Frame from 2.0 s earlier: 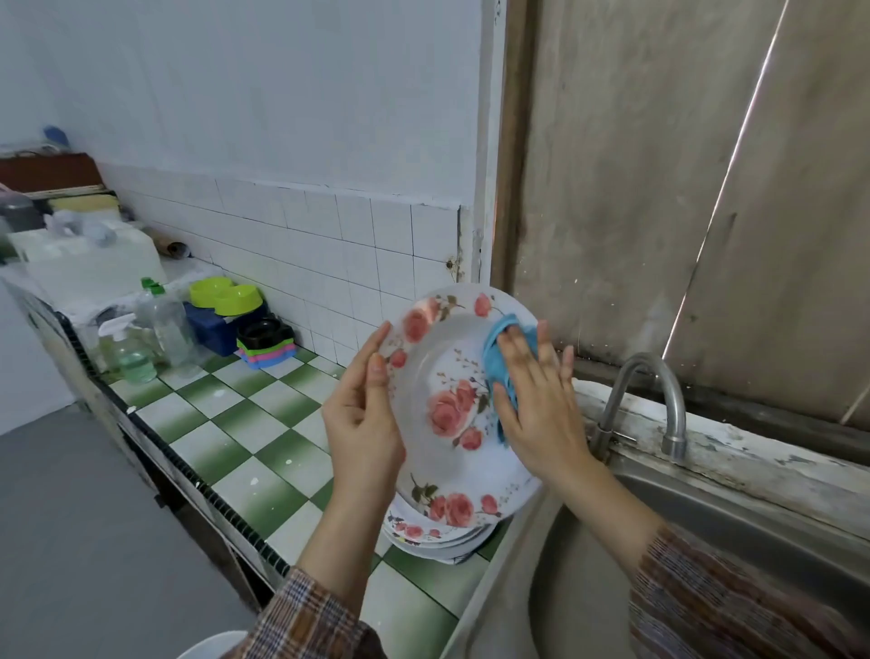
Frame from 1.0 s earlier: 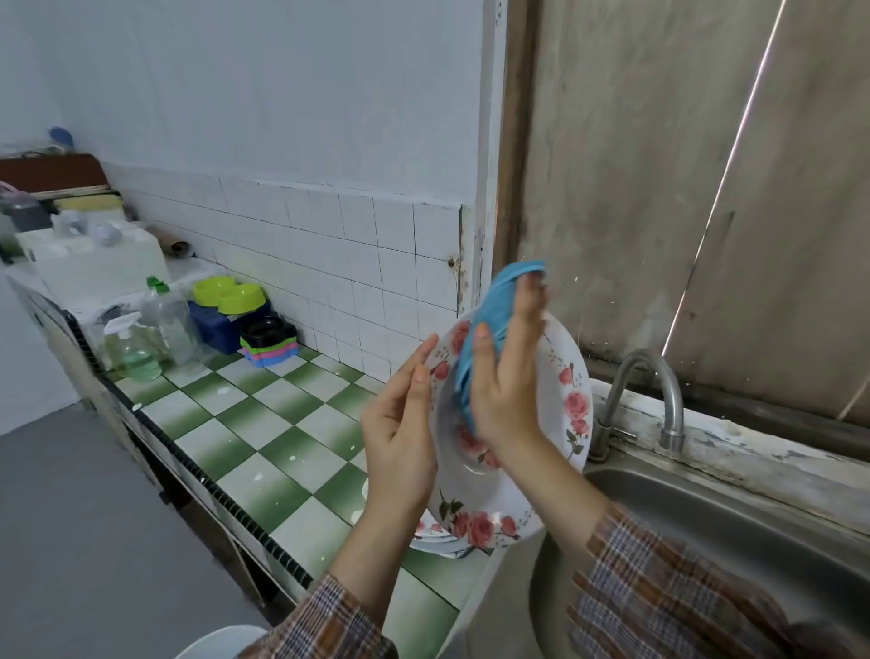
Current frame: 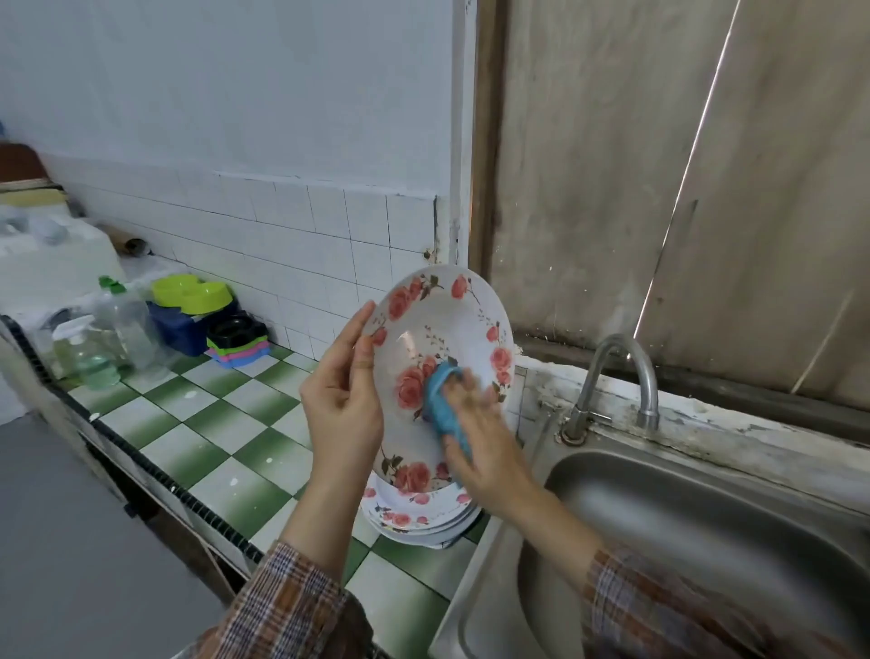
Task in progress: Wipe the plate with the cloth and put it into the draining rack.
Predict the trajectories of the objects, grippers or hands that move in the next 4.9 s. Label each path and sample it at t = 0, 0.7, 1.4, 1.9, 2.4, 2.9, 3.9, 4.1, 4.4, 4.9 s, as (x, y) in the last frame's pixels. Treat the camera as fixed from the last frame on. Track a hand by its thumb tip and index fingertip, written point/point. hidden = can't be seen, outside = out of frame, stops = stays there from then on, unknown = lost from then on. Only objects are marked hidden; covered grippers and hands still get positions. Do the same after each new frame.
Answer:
white plate with pink roses: (432, 380) (438, 404) (585, 487) outside outside outside outside outside outside outside
blue cloth: (443, 402) (479, 437) outside outside hidden hidden outside outside outside outside
left hand: (368, 335)/(369, 303) (369, 358)/(372, 331) (459, 461)/(462, 425) outside outside outside outside outside outside outside
right hand: (447, 423)/(449, 370) (469, 453)/(481, 401) (708, 558)/(811, 476) outside unknown

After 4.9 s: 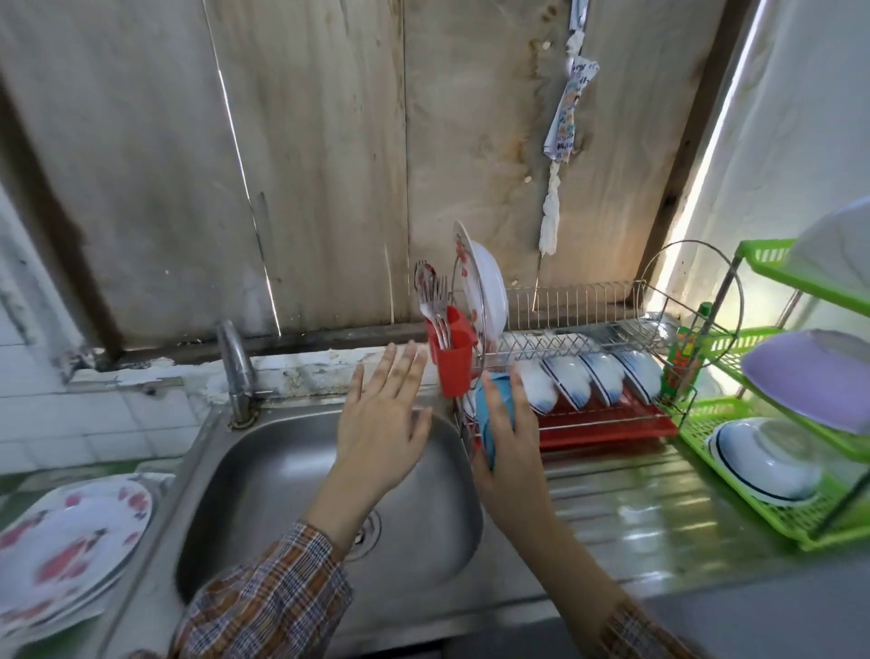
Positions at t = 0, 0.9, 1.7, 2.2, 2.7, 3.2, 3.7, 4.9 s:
white plate with pink roses: (65, 546) (65, 546) (65, 546) (78, 544) (65, 543) (32, 539) (57, 516) (205, 368)
blue cloth: (491, 408) (154, 554) (65, 561) (84, 573) (103, 586) (70, 567) (94, 515) (154, 391)
left hand: (429, 407)/(421, 350) (72, 641)/(55, 560) (20, 605)/(27, 554) (12, 609)/(47, 584) outside/(25, 584) outside outside (56, 367)/(21, 331)
right hand: (479, 446)/(485, 371) (159, 607)/(136, 519) (56, 573)/(52, 547) (65, 592)/(70, 561) (36, 603)/(46, 580) outside/(27, 535) (73, 471)/(107, 451) (162, 396)/(144, 357)

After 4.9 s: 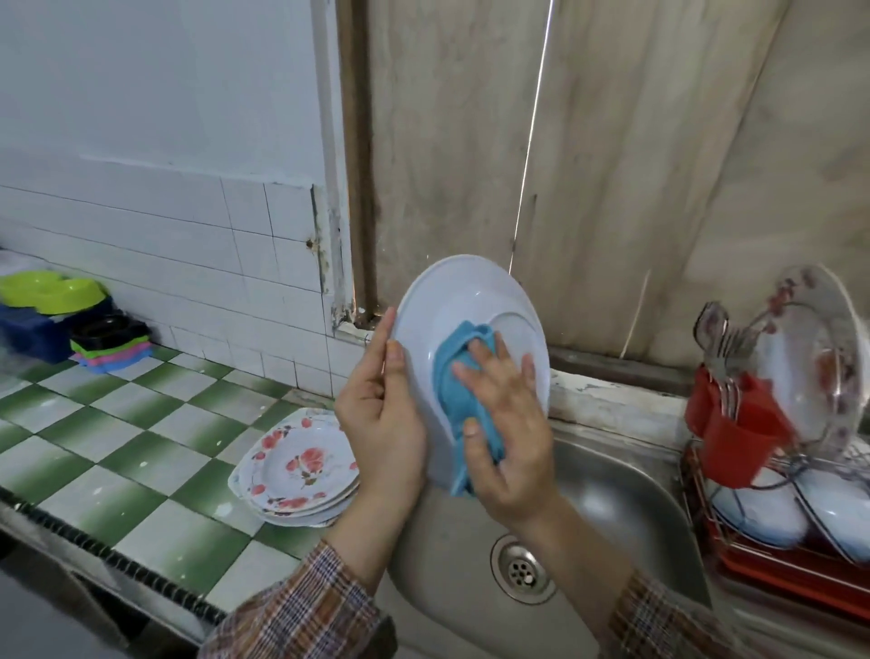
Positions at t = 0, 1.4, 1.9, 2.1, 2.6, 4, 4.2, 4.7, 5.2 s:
white plate with pink roses: (469, 367) (475, 343) (487, 358) (521, 400) (515, 410) (491, 338) (477, 337) (522, 388) (486, 344)
blue cloth: (461, 391) (501, 412) (582, 432) (622, 394) (532, 390) (481, 386) (553, 396) (565, 364) (526, 419)
left hand: (393, 342)/(384, 306) (380, 306)/(374, 276) (391, 323)/(388, 296) (454, 333)/(448, 300) (461, 351)/(467, 322) (423, 295)/(432, 266) (405, 290)/(409, 263) (507, 346)/(520, 305) (389, 325)/(384, 304)
right hand: (468, 399)/(458, 354) (501, 436)/(498, 386) (587, 406)/(592, 368) (630, 352)/(618, 320) (535, 395)/(528, 347) (477, 408)/(480, 357) (560, 380)/(583, 340) (564, 354)/(573, 305) (512, 437)/(541, 380)

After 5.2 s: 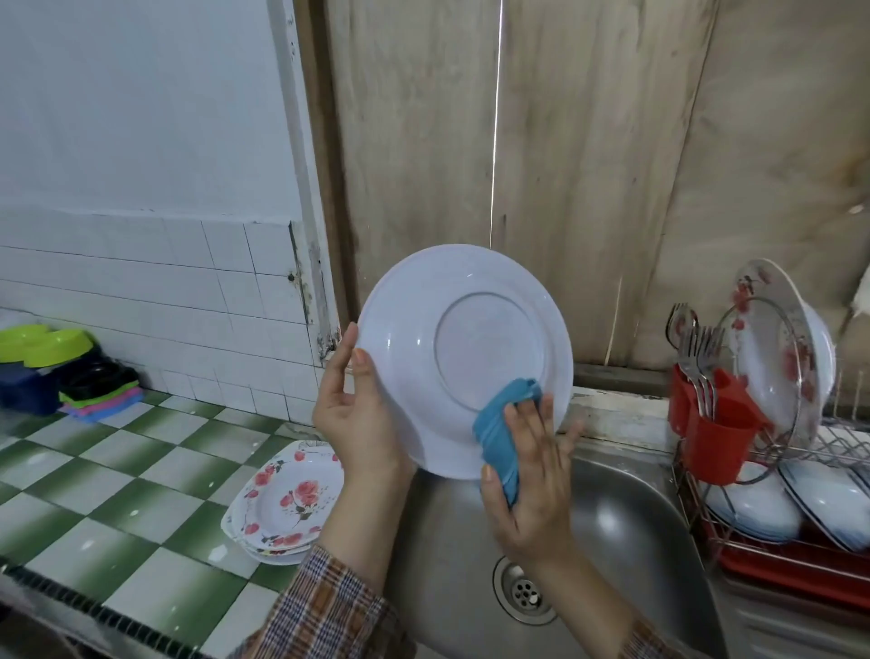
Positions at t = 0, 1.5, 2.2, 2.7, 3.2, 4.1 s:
white plate with pink roses: (462, 361) (500, 447) (475, 436) (482, 438) (478, 450) (512, 464)
blue cloth: (500, 432) (569, 406) (492, 387) (490, 385) (500, 405) (509, 440)
left hand: (361, 350)/(355, 331) (394, 396)/(407, 368) (405, 389)/(404, 350) (430, 393)/(427, 349) (424, 403)/(422, 364) (448, 418)/(455, 376)
right hand: (489, 451)/(511, 392) (552, 371)/(532, 357) (480, 388)/(500, 336) (477, 392)/(508, 346) (492, 418)/(506, 366) (505, 453)/(506, 396)

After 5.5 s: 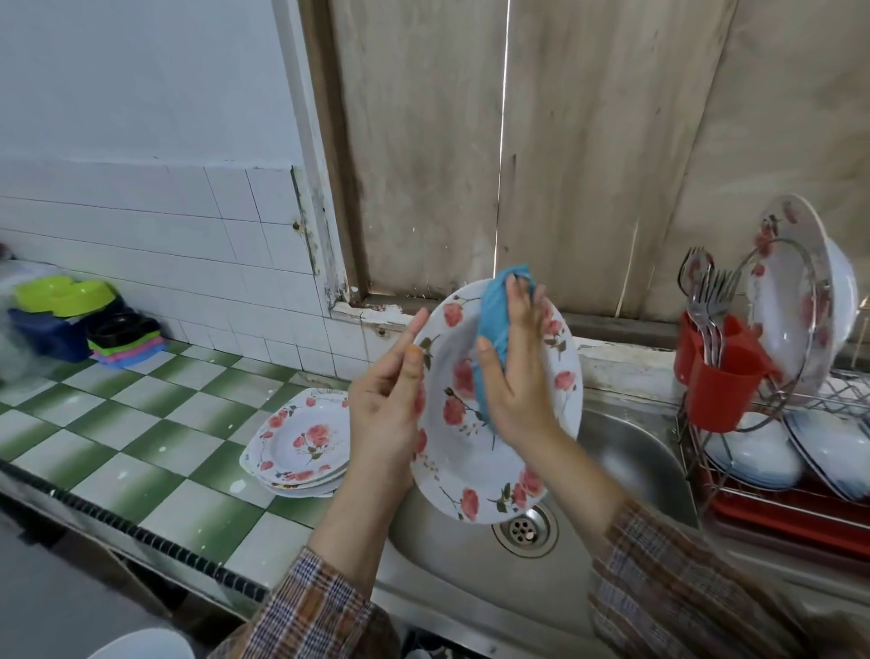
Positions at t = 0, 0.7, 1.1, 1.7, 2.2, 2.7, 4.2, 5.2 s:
white plate with pink roses: (489, 401) (501, 386) (460, 380) (472, 391) (492, 393) (446, 384) (503, 385) (438, 400)
blue cloth: (495, 329) (469, 345) (486, 354) (523, 345) (438, 329) (471, 418) (454, 409) (516, 456)
left hand: (422, 345)/(433, 311) (441, 338)/(441, 304) (418, 338)/(416, 311) (422, 340)/(421, 318) (434, 341)/(423, 314) (369, 347)/(366, 318) (432, 351)/(434, 322) (338, 366)/(334, 341)
right hand: (481, 329)/(510, 275) (452, 367)/(481, 306) (478, 367)/(496, 323) (516, 355)/(540, 317) (430, 339)/(446, 288) (480, 432)/(469, 391) (440, 436)/(453, 362) (502, 471)/(504, 409)

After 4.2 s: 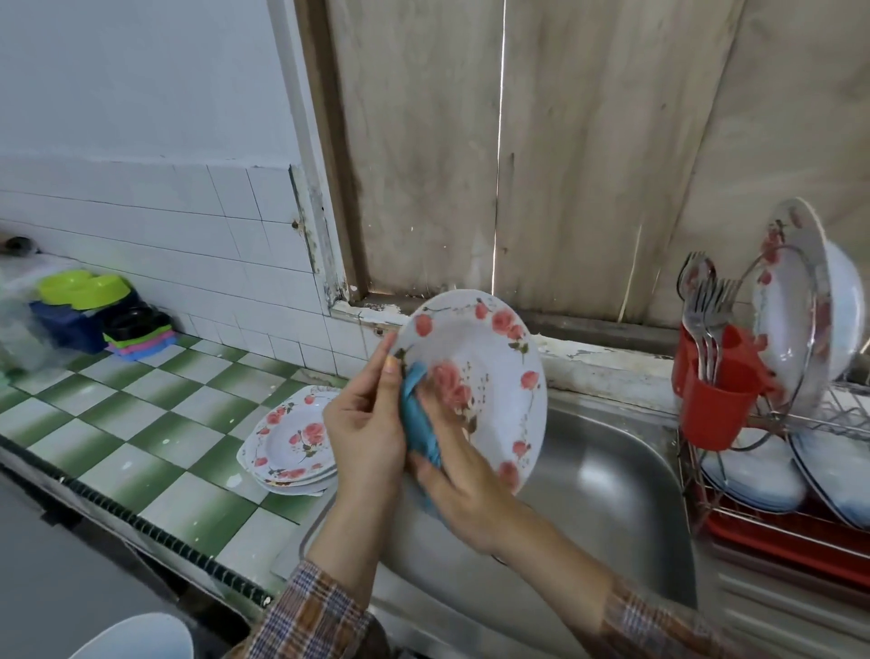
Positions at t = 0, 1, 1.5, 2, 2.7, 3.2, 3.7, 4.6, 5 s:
white plate with pink roses: (469, 398) (389, 416) (418, 482) (750, 625) outside outside outside outside outside
blue cloth: (417, 421) (479, 472) (538, 634) outside outside outside outside outside outside
left hand: (398, 360)/(399, 331) (296, 374)/(292, 349) (307, 432)/(313, 408) (591, 504)/(552, 457) outside/(868, 293) outside/(828, 224) (851, 271)/(827, 205) (856, 298)/(845, 235) (841, 375)/(827, 299)
right hand: (402, 448)/(418, 373) (465, 487)/(468, 424) (509, 515)/(563, 439) (854, 638)/outside outside outside outside outside outside

